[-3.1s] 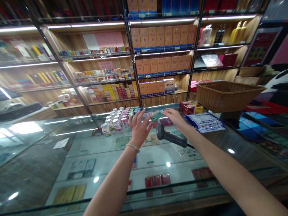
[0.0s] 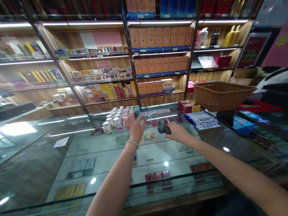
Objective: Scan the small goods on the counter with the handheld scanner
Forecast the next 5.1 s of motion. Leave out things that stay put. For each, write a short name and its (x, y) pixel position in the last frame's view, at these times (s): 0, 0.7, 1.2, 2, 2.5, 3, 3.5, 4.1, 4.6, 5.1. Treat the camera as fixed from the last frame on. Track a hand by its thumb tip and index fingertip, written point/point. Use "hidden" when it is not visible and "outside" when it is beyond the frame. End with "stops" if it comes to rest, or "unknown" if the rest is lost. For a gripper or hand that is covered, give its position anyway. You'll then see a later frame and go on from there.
right hand: (167, 134)/(165, 127) (164, 137)/(160, 131) (164, 142)/(160, 132) (166, 134)/(166, 124) (167, 130)/(166, 124) (167, 133)/(166, 127) (167, 134)/(166, 128) (161, 122)/(164, 119) (151, 110)/(153, 116) (147, 111)/(147, 109)

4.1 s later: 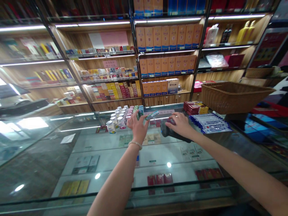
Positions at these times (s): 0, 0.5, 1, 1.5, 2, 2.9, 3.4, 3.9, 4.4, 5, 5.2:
small green-blue mint tin: (152, 115) (152, 116) (151, 114) (148, 116) (144, 119) (143, 119) (143, 119) (143, 118) (142, 118) (141, 113) (141, 113)
left hand: (148, 120)/(147, 117) (148, 120)/(147, 116) (150, 121)/(146, 116) (146, 120)/(144, 119) (141, 124)/(141, 123) (139, 123)/(139, 116) (138, 125)/(140, 117) (137, 124)/(139, 116) (138, 124)/(136, 115) stops
right hand: (165, 123)/(168, 120) (155, 111)/(157, 116) (151, 111)/(152, 109) (148, 114)/(148, 111) (143, 117)/(144, 116) (146, 122)/(143, 115) (145, 120)/(142, 114) (144, 118)/(141, 113) (143, 115)/(140, 110) (143, 115)/(140, 109) (142, 116)/(141, 107)

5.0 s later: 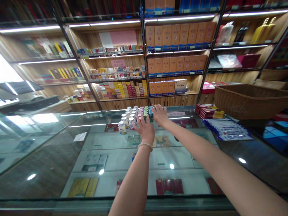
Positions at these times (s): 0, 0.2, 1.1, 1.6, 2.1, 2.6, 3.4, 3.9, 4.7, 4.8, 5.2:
flat red and yellow box: (207, 106) (207, 106) (207, 106) (207, 106) (207, 106) (209, 104) (206, 98) (189, 97) (174, 117) (175, 120) (175, 122)
left hand: (151, 125)/(148, 116) (152, 124)/(148, 115) (164, 120)/(161, 112) (192, 108)/(186, 99) (207, 108)/(200, 100) (211, 111)/(203, 107) (204, 106)/(198, 98) (186, 104)/(179, 96) (166, 120)/(163, 122) (166, 120)/(164, 123) (165, 121)/(165, 124)
right hand: (154, 116)/(151, 110) (154, 117)/(152, 107) (182, 115)/(181, 107) (211, 107)/(211, 99) (218, 109)/(220, 100) (216, 111)/(219, 106) (220, 102)/(219, 96) (207, 100)/(204, 93) (187, 117)/(186, 117) (187, 117)/(186, 118) (185, 119)/(185, 121)

